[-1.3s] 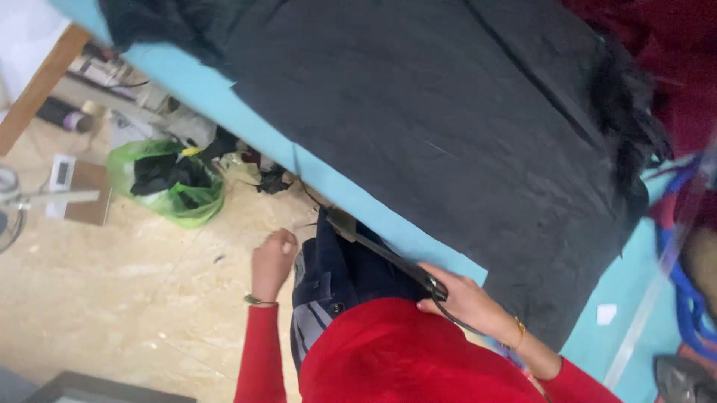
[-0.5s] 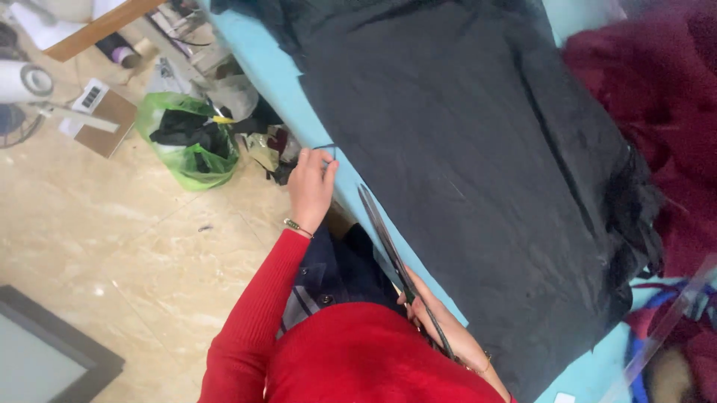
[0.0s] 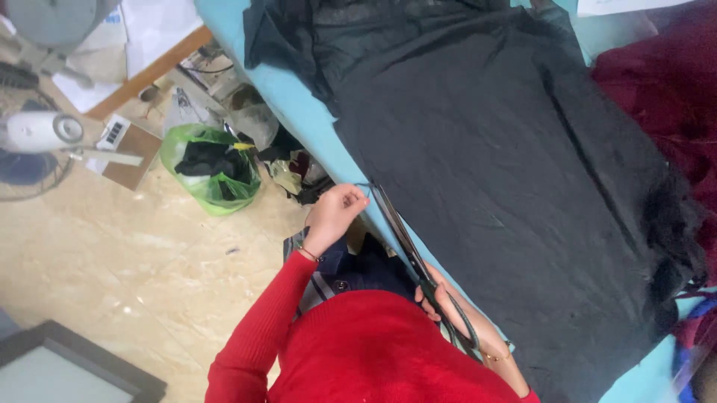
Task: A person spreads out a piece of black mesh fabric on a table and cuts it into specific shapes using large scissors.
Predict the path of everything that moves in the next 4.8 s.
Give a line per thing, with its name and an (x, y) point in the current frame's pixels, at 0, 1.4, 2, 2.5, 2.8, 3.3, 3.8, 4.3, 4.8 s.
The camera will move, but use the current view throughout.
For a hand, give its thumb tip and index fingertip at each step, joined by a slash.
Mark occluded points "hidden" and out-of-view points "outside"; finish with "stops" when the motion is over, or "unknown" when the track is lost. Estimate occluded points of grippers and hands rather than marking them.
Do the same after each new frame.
large tailor's scissors: (423, 272) (401, 245) (399, 238) (385, 231) (380, 230) (373, 231) (354, 223) (334, 213) (344, 206)
left hand: (367, 198)/(361, 205) (361, 199)/(357, 204) (357, 204)/(356, 203) (339, 196)/(339, 195) (328, 188)/(328, 186) (310, 168)/(307, 167) (298, 142)/(294, 143) (289, 126)/(286, 128) (287, 121)/(282, 120)
right hand: (436, 284)/(415, 256) (406, 250)/(393, 227) (404, 239)/(393, 221) (390, 240)/(384, 223) (382, 237)/(378, 220) (373, 234)/(371, 219) (358, 226)/(351, 215) (326, 218)/(338, 202) (337, 212)/(350, 195)

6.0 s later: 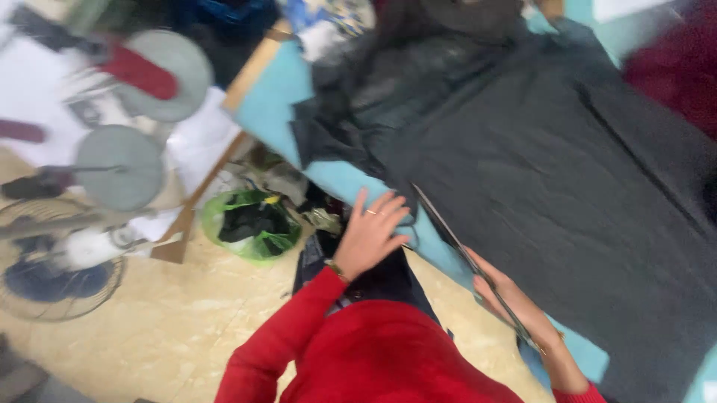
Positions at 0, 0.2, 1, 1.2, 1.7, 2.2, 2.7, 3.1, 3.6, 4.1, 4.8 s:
large tailor's scissors: (473, 264) (470, 255) (454, 257) (441, 283) (408, 270) (381, 239) (384, 232) (384, 232) (486, 287) outside outside
left hand: (409, 238)/(407, 211) (421, 229)/(412, 205) (390, 192)/(384, 197) (386, 184)/(382, 185) (383, 186)/(379, 186) (383, 186)/(380, 186) (383, 189)/(380, 189) (384, 187)/(381, 189) (389, 187)/(390, 183) (533, 305)/(533, 286) (620, 345)/(648, 320)
right hand: (471, 272)/(463, 246) (482, 269)/(470, 250) (478, 277)/(459, 263) (463, 298)/(438, 283) (422, 287)/(406, 256) (382, 251)/(370, 230) (388, 243)/(355, 251) (395, 244)/(366, 231) (476, 334)/(449, 284) outside outside

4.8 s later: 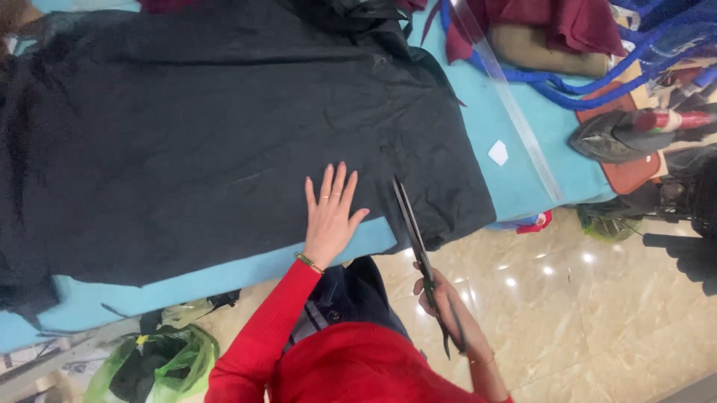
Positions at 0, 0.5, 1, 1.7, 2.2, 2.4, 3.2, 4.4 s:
large tailor's scissors: (425, 265) (437, 204) (469, 159) (480, 199) (463, 193) (455, 182) (461, 122) (436, 97)
left hand: (368, 209)/(355, 173) (375, 192)/(360, 154) (421, 174)/(400, 141) (461, 172)/(477, 190) (446, 168)/(456, 184) (437, 159)/(449, 172) (397, 166)/(376, 150) (400, 165)/(370, 140)
right hand: (436, 281)/(411, 267) (451, 207)/(422, 218) (495, 157)/(468, 183) (707, 124)/outside (694, 122)/(701, 134) (588, 119)/(590, 89) (486, 119)/(467, 145) (458, 89)/(427, 101)

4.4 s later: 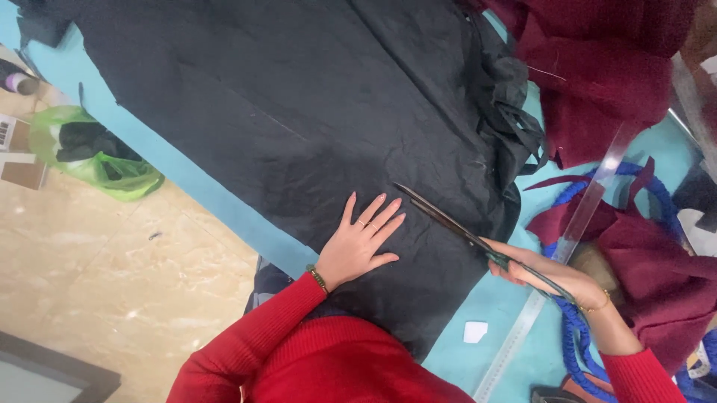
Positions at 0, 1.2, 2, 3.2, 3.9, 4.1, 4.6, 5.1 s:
large tailor's scissors: (487, 250) (491, 237) (467, 226) (393, 190) (339, 163) (317, 150) (287, 129) (256, 107)
left hand: (401, 257)/(404, 214) (402, 255)/(399, 213) (402, 253)/(402, 212) (392, 261)/(400, 225) (285, 213)/(280, 178) (259, 190)/(249, 153) (169, 104)/(139, 61) (160, 91)/(128, 50)
right hand: (508, 270)/(480, 241) (497, 258)/(478, 226) (463, 238)/(453, 214) (388, 201)/(398, 182) (336, 170)/(343, 166) (295, 152)/(315, 143) (264, 128)/(295, 128) (242, 110)/(263, 118)

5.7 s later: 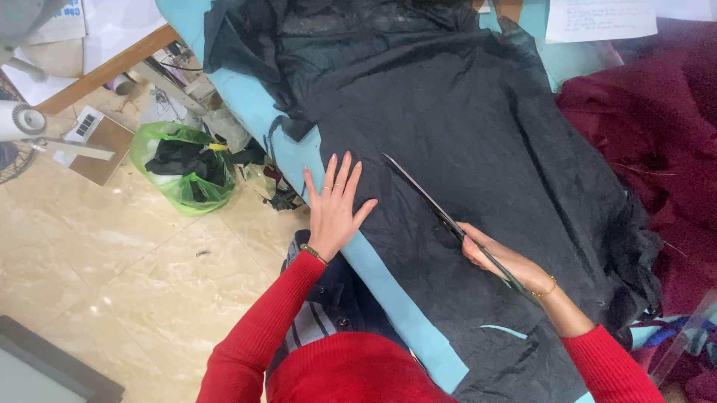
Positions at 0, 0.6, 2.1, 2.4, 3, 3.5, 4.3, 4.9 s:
large tailor's scissors: (457, 232) (435, 209) (430, 207) (478, 310) outside outside (612, 402) (612, 402)
long black fabric cutout: hidden hidden hidden hidden (379, 222) (414, 260) (462, 307) outside
left hand: (377, 198)/(362, 163) (377, 197)/(359, 160) (372, 198)/(354, 164) (336, 154)/(309, 140) (326, 151)/(308, 135) (448, 297)/(447, 280) (481, 321)/(490, 324) outside
right hand: (462, 234)/(447, 230) (438, 215)/(425, 217) (425, 221)/(424, 200) (469, 324)/(464, 295) outside outside outside outside

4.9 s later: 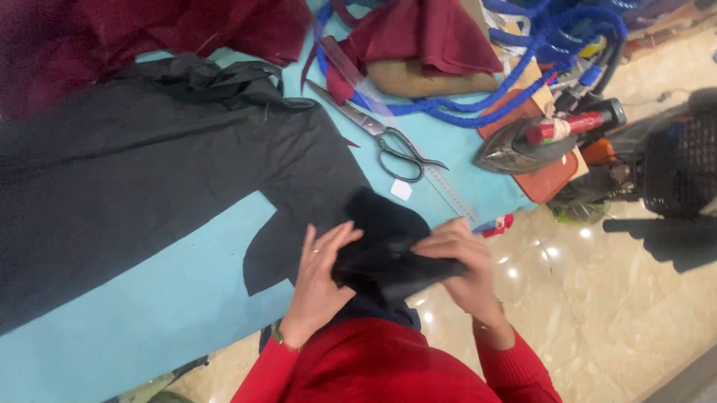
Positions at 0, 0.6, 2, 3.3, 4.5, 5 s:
large black fabric sheet: (123, 185) (123, 185) (88, 196) outside outside outside
long black fabric cutout: (387, 252) (302, 247) outside stops
left hand: (346, 279)/(351, 224) (320, 247)/(323, 232) (254, 168)/(255, 170) (35, 260)/(33, 248) (105, 308)/(100, 283) (123, 342)/(90, 340)
right hand: (429, 267)/(417, 254) (337, 258)/(319, 225) (377, 220)/(398, 195) (211, 170)/(226, 146) (249, 273)/(266, 241) (390, 204)/(402, 181)

